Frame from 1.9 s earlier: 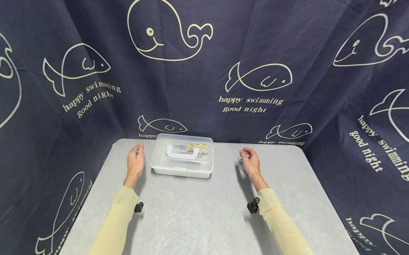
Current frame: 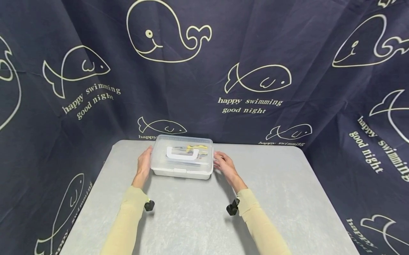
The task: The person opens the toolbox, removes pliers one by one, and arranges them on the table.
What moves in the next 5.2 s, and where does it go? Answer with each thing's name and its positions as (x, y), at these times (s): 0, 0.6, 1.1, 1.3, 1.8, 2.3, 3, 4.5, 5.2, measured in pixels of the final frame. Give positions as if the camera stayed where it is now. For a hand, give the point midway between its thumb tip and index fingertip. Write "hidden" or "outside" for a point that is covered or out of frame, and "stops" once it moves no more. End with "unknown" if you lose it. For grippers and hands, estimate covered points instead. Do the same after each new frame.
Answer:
clear plastic toolbox: (182, 157) (182, 157) (182, 157) (182, 157) (185, 158) (189, 160) (192, 163) (198, 170) (201, 175)
left hand: (154, 148) (156, 147) (157, 147) (157, 148) (160, 149) (163, 151) (165, 155) (170, 163) (172, 167)
right hand: (219, 153) (216, 153) (215, 153) (216, 153) (218, 153) (222, 154) (225, 156) (233, 163) (237, 168)

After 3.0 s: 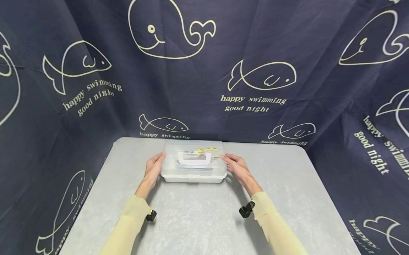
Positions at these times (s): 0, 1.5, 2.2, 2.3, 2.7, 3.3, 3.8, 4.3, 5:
clear plastic toolbox: (194, 161) (199, 169) (202, 174) (202, 175) (204, 178) (205, 181) (205, 185) (205, 189) (205, 194)
left hand: (166, 153) (172, 161) (174, 165) (174, 166) (175, 168) (175, 172) (175, 175) (175, 179) (174, 183)
right hand: (227, 155) (235, 162) (239, 168) (239, 168) (241, 172) (242, 176) (243, 180) (244, 184) (245, 190)

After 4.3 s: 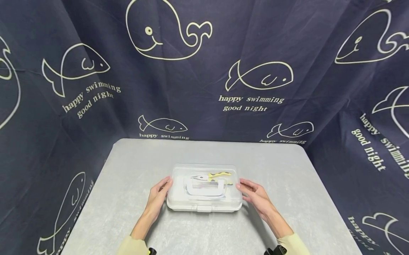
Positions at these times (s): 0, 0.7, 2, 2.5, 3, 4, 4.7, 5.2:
right hand: (243, 183) (244, 188) (246, 185) (246, 185) (247, 184) (254, 192) (252, 202) (247, 210)

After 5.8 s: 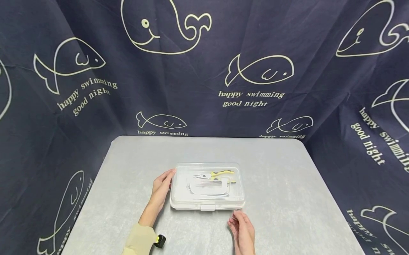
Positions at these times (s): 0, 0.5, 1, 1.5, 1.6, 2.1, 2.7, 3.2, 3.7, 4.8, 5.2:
right hand: (238, 213) (230, 212) (223, 212) (218, 211) (217, 211) (215, 209) (215, 208) (214, 210) stops

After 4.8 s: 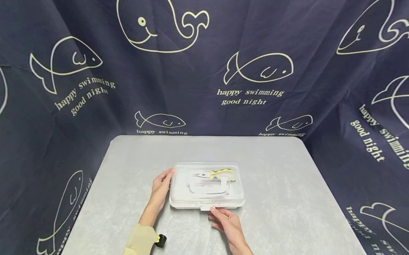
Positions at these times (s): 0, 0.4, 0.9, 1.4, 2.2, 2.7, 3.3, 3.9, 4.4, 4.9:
right hand: (215, 210) (216, 210) (226, 210) (239, 209) (247, 198) (246, 196) (247, 193) (248, 188) (249, 184) (249, 181)

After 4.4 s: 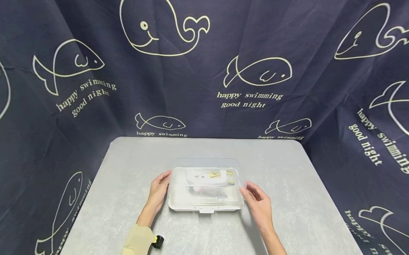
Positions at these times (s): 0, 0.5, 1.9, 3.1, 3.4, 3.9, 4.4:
right hand: (248, 186) (248, 183) (247, 174) (244, 182) (244, 182) (245, 176) (245, 168)

